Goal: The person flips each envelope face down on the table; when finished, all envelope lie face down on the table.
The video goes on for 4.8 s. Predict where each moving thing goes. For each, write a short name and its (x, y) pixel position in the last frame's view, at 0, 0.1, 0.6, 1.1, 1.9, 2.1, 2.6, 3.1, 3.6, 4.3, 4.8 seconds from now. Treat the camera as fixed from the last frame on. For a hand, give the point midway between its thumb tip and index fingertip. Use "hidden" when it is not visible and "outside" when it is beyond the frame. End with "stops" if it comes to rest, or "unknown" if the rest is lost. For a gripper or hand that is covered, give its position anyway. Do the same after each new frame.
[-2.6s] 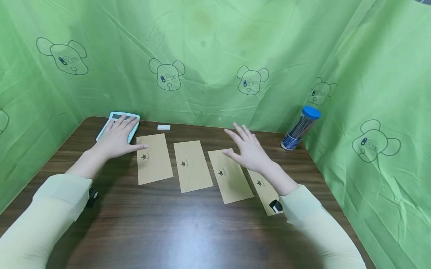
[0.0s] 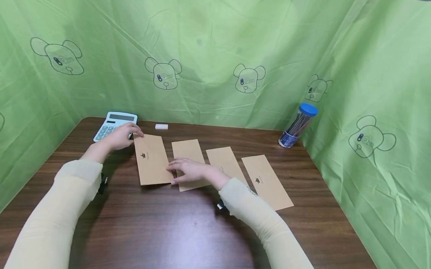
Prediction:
brown paper envelope: (152, 159) (153, 159) (154, 155) (153, 150) (155, 156) (155, 157) (154, 161) stops
left hand: (134, 138) (135, 139) (137, 133) (140, 123) (149, 133) (151, 139) (152, 145) (152, 147) (152, 147) (158, 144) (174, 149)
right hand: (166, 177) (165, 176) (154, 171) (153, 163) (163, 168) (163, 169) (162, 172) (169, 172) (192, 174) (198, 176) (198, 176)

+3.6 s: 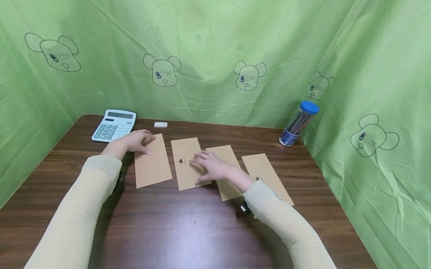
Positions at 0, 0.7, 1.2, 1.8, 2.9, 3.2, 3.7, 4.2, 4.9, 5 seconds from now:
left hand: (150, 145) (157, 143) (173, 147) (173, 148) (176, 137) (178, 132) (182, 126) (183, 123) (175, 138) (175, 139)
right hand: (191, 173) (198, 175) (198, 175) (198, 175) (184, 166) (185, 163) (193, 161) (202, 160) (203, 165) (203, 166)

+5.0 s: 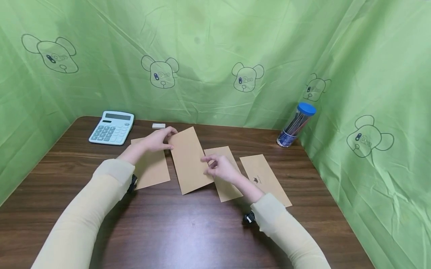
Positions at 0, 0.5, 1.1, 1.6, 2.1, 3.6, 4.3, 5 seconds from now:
brown paper envelope: (191, 160) (191, 166) (191, 169) stops
left hand: (173, 140) (174, 148) (174, 151) (174, 151) (175, 152) (211, 154) (211, 152) (215, 143)
right hand: (201, 168) (200, 175) (202, 177) (229, 177) (241, 183) (241, 183) (237, 179) (229, 170)

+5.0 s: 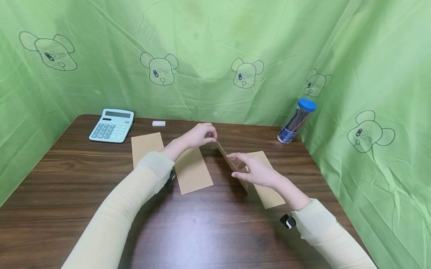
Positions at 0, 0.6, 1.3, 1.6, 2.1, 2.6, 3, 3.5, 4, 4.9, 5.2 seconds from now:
brown paper envelope: (230, 164) (233, 160) (236, 157) (234, 163) (231, 172) (230, 174) stops
left hand: (214, 140) (222, 130) (213, 134) (212, 142) (210, 153) (210, 156) (210, 156) (211, 159) (211, 158) (243, 162) (244, 163)
right hand: (229, 167) (240, 160) (250, 160) (246, 166) (241, 176) (239, 180) (241, 179) (268, 177) (275, 184) stops

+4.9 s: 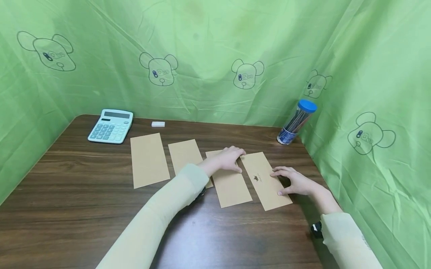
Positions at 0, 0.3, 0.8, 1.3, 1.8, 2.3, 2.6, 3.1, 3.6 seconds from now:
brown paper envelope: (265, 180) (265, 180) (268, 181) (269, 182) (273, 183) (272, 177) (273, 173) (273, 173) (275, 179)
left hand: (243, 164) (244, 164) (247, 161) (247, 162) (250, 159) (253, 151) (255, 143) (258, 141) (244, 172)
right hand: (275, 186) (275, 186) (275, 186) (275, 185) (272, 178) (270, 177) (277, 170) (284, 167) (284, 172)

